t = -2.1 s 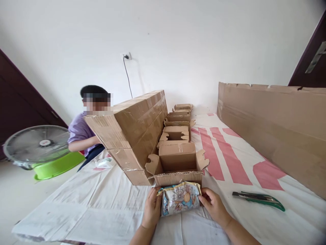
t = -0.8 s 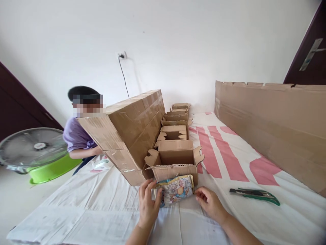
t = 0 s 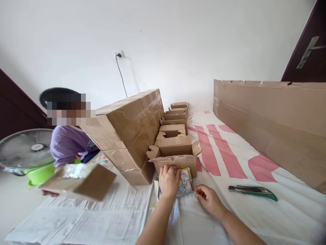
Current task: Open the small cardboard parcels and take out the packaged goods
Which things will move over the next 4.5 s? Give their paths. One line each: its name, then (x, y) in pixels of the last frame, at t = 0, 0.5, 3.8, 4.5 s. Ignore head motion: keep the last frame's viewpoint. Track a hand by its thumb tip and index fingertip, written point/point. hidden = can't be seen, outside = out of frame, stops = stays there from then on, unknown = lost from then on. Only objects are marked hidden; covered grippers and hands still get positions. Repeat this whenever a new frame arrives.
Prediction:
small taped cardboard parcel: (81, 181) (81, 181) hidden (194, 232)
green utility knife: (254, 191) (254, 191) (210, 188) (195, 204)
left hand: (177, 168)/(177, 169) (175, 173)/(177, 175) unknown
right hand: (196, 194)/(195, 194) (196, 194)/(195, 194) (215, 189)/(205, 178) (187, 208)/(178, 203)

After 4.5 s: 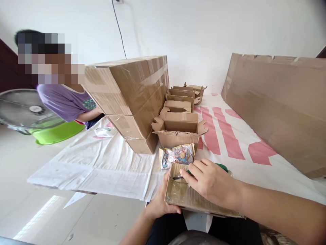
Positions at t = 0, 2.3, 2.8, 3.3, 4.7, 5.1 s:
small taped cardboard parcel: (199, 194) (201, 188) (201, 188) (202, 188) (207, 193) (208, 190)
green utility knife: (204, 173) (244, 166) (241, 177) (255, 179) stops
left hand: (179, 215)/(173, 168) (180, 208)/(173, 169) (179, 208)/(173, 169) (180, 208)/(173, 169) (218, 188)/(218, 195) (214, 184)/(214, 194)
right hand: (193, 176)/(184, 171) (243, 167)/(232, 160) (232, 168)/(225, 166) (223, 187)/(224, 194) (230, 194)/(230, 201) (258, 198)/(262, 206)

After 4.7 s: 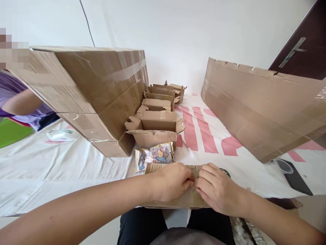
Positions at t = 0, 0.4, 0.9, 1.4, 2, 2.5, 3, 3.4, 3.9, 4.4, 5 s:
small taped cardboard parcel: (178, 189) (181, 185) (175, 194) (175, 196) (174, 197) (173, 194) (174, 194) (173, 195) (175, 191) stops
left hand: (190, 182)/(191, 189) (187, 179)/(187, 188) (186, 238)/(189, 236) (178, 244)/outside (152, 180)/(161, 167) (153, 174)/(160, 172) (153, 174)/(161, 170) (155, 157)/(159, 150) (170, 195)/(163, 186) (132, 187)/(145, 181) (132, 200)/(155, 176)
right hand: (199, 186)/(199, 192) (221, 185)/(224, 191) (253, 190)/(252, 192) (228, 166)/(230, 169) (211, 173)/(208, 177) (205, 181)/(205, 180) (209, 219)/(195, 189) (204, 200)/(200, 189) (198, 212)/(190, 188) (210, 186)/(201, 174) (205, 184)/(199, 166)

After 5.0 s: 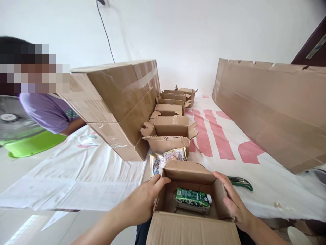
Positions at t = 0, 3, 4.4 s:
colorful snack packet: (167, 159) (167, 159) (176, 153)
small taped cardboard parcel: (193, 203) (182, 187) (182, 187)
green drink carton: (193, 199) (194, 171) (224, 183)
left hand: (149, 207)/(171, 182) (170, 180)/(177, 178) (170, 161)/(178, 154)
right hand: (224, 196)/(215, 174) (229, 177)/(222, 170) (226, 185)/(225, 178)

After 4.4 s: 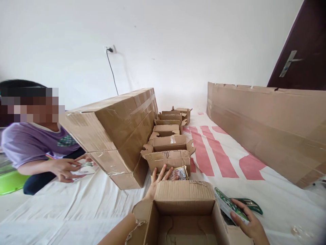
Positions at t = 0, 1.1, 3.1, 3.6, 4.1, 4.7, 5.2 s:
colorful snack packet: (176, 174) (175, 165) hidden hidden hidden hidden hidden
small taped cardboard parcel: (184, 218) (184, 218) (168, 180) (168, 171) stops
green drink carton: (231, 207) hidden (225, 208) (221, 213) (214, 219) (198, 189) (168, 203)
open empty cardboard box: (169, 153) (170, 144) (168, 137) stops
left hand: (171, 185)/(178, 176) (173, 176)/(177, 163) (151, 198)/(150, 185) (152, 192)/(150, 189) outside/(188, 196) (194, 209)/(191, 178) (161, 209)/(167, 194)

